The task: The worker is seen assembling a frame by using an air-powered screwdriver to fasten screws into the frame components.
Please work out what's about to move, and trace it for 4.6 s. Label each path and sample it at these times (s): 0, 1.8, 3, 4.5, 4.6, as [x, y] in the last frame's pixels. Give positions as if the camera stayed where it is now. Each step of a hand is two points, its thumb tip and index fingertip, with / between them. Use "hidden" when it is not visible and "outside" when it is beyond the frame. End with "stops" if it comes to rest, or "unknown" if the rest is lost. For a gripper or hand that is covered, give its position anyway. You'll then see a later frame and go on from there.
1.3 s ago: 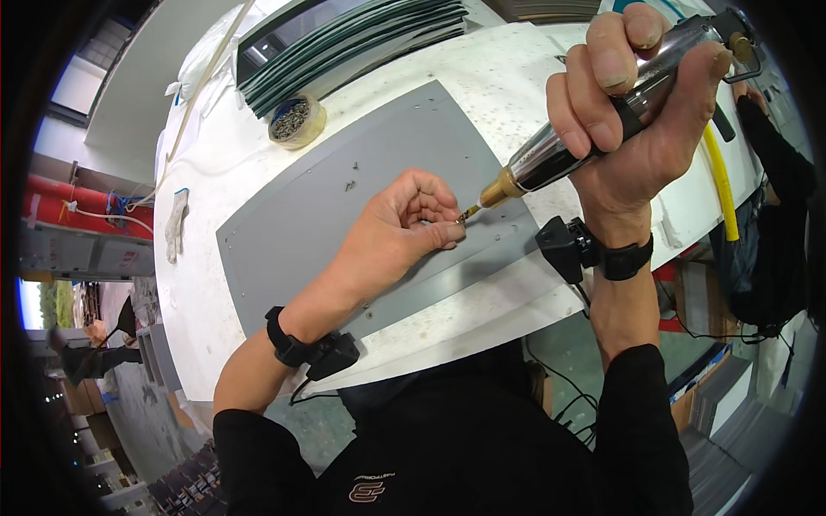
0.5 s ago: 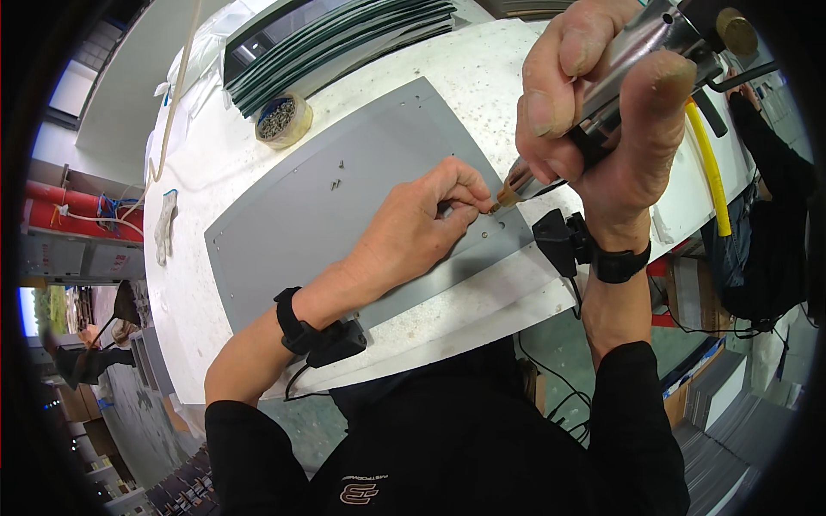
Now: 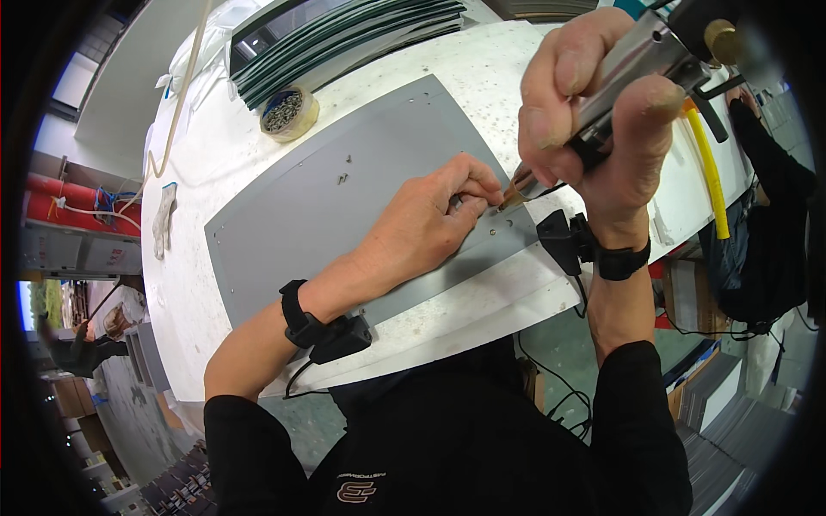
air-powered screwdriver: [612, 103] outside [485, 1] outside outside
small metal screw: [341, 181] [356, 164] [395, 127] [462, 149] [462, 149]
left hand: [483, 202]/[491, 191] [352, 175]/[353, 171] [402, 154]/[404, 136] [445, 160]/[451, 144] [445, 160]/[451, 144]

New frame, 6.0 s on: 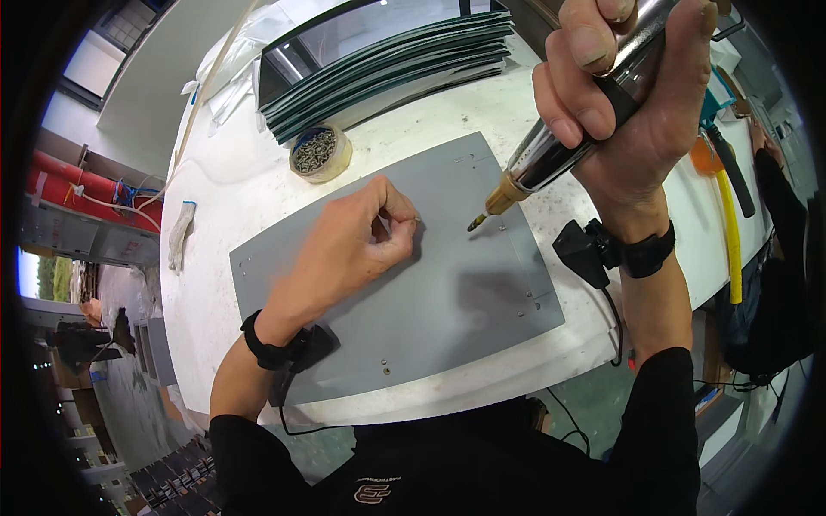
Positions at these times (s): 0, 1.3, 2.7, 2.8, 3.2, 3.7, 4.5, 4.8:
air-powered screwdriver: [594, 110] [592, 113] [465, 68] [479, 76] [575, 64] [620, 69] [189, 352] [209, 328]
small metal screw: [418, 222] [459, 223] [458, 176] [459, 179] [459, 179] hidden hidden hidden
small metal screw: [385, 255] [385, 255] [385, 255] [385, 255] [386, 252] [270, 172] hidden hidden
left hand: [406, 231]/[398, 223] [451, 223]/[454, 213] [380, 190]/[389, 177] [373, 221]/[379, 207] [381, 259]/[376, 250] [270, 178]/[266, 172] [273, 369]/[265, 365] [270, 362]/[264, 359]
right hand: [695, 15]/[608, 6] [715, 24]/outside [413, 28]/[442, 82] [454, 15]/[451, 65] [612, 8]/[545, 11] [679, 27]/[580, 18] [200, 360]/[179, 356] [221, 336]/[204, 342]

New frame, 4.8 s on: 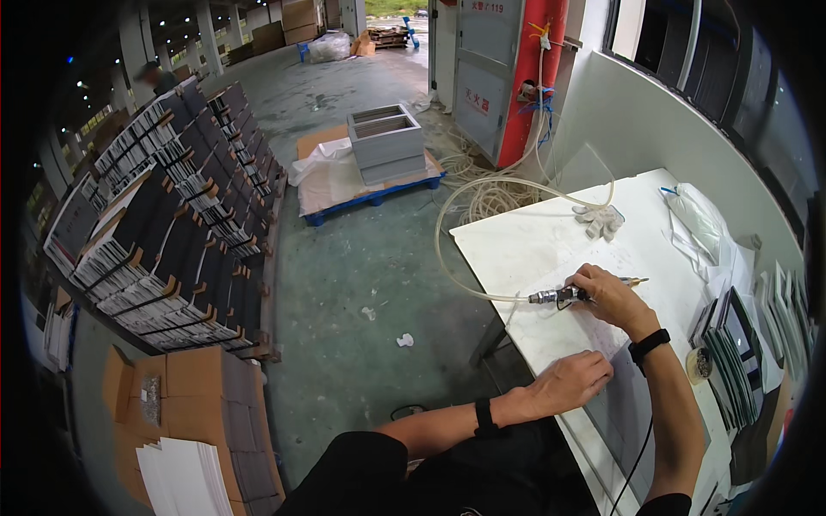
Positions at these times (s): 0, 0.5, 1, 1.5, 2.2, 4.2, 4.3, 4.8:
gray framed panel: [639, 413] [639, 413] [645, 424] [614, 492] outside hidden hidden hidden
left hand: [604, 380]/[605, 374] [601, 383]/[607, 360] [601, 388]/[618, 361] [608, 424]/[628, 398] outside unknown
right hand: [578, 307]/[571, 288] [675, 387]/[682, 362] [656, 500]/[667, 502] outside unknown

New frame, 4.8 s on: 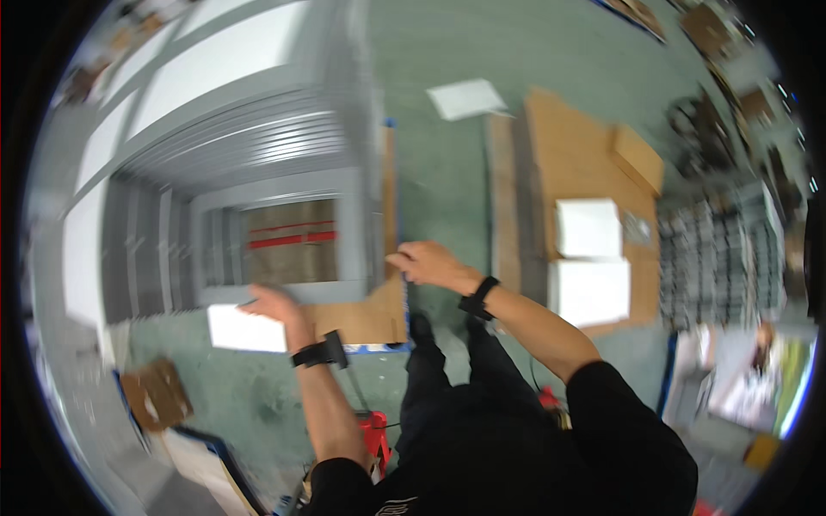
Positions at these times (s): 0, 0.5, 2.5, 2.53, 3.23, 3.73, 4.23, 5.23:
small white sheet: [589, 228] [589, 228] [305, 229] [302, 231] [288, 234] [300, 231] stops
large white sheet: [590, 292] [590, 292] [590, 292] [590, 292] [590, 292] [590, 292] [590, 292] [608, 298]
left hand: [251, 286]/[238, 309] [472, 302]/[471, 300] [326, 240]/[303, 221] [322, 240]/[299, 221] [304, 244]/[283, 222] [345, 235]/[319, 213] [475, 287]/[468, 261] [577, 309]/[567, 298]
right hand: [392, 257]/[406, 267] [598, 268]/[605, 267] [374, 245]/[372, 244] [378, 246]/[376, 242] [535, 319]/[531, 316] [587, 345]/[583, 344] [603, 329]/[605, 323] [633, 315]/[633, 314]

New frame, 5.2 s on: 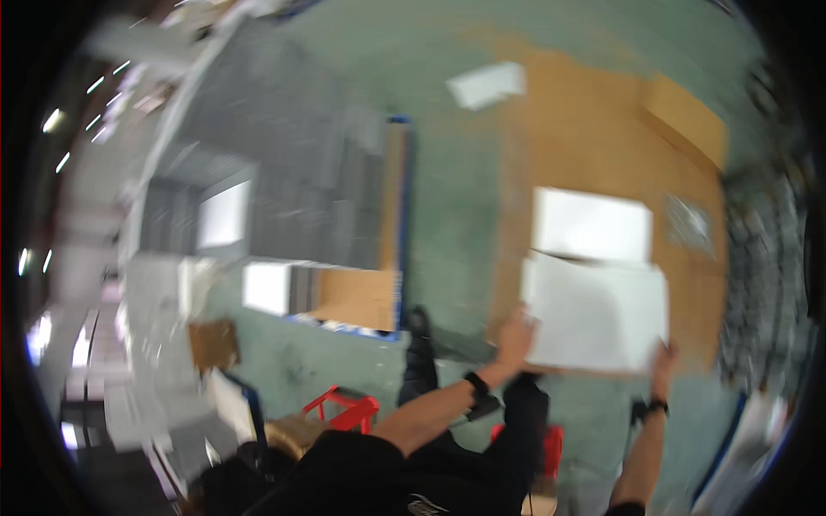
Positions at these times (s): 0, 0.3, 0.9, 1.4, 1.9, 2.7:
large white sheet: [596, 313] [506, 299] [235, 223] [236, 216] stops
left hand: [521, 323]/[510, 306] [413, 312]/[411, 290] [207, 271]/[219, 279] [225, 246]/[225, 261] [225, 246]/[226, 265] [264, 296]/[264, 301]
right hand: [646, 343]/[647, 342] [611, 344]/[608, 331] [276, 241]/[282, 238] [260, 223]/[276, 233] [265, 227]/[293, 224] [360, 237]/[382, 234]

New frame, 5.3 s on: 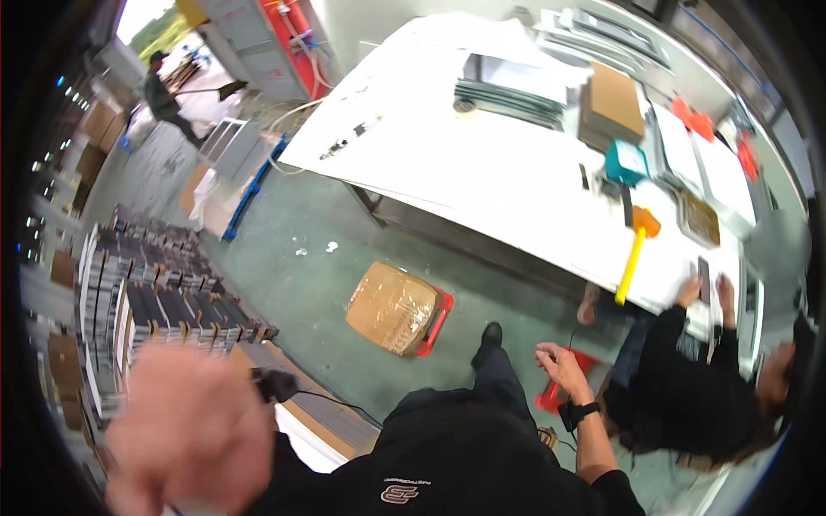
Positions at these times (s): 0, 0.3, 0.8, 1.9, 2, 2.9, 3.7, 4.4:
left hand: outside/[213, 503] [393, 344]/[393, 340] [359, 434]/[361, 430] [246, 309]/[251, 311] [240, 295]/[245, 296] [225, 199]/[229, 204] [218, 174]/[224, 185] [217, 168]/[226, 175]
right hand: [540, 354]/[540, 348] [531, 310]/[531, 307] [416, 333]/[419, 328] [314, 110]/[340, 118] [316, 111]/[333, 119] [272, 120]/[282, 117] [248, 120]/[258, 119] [251, 128]/[264, 129]

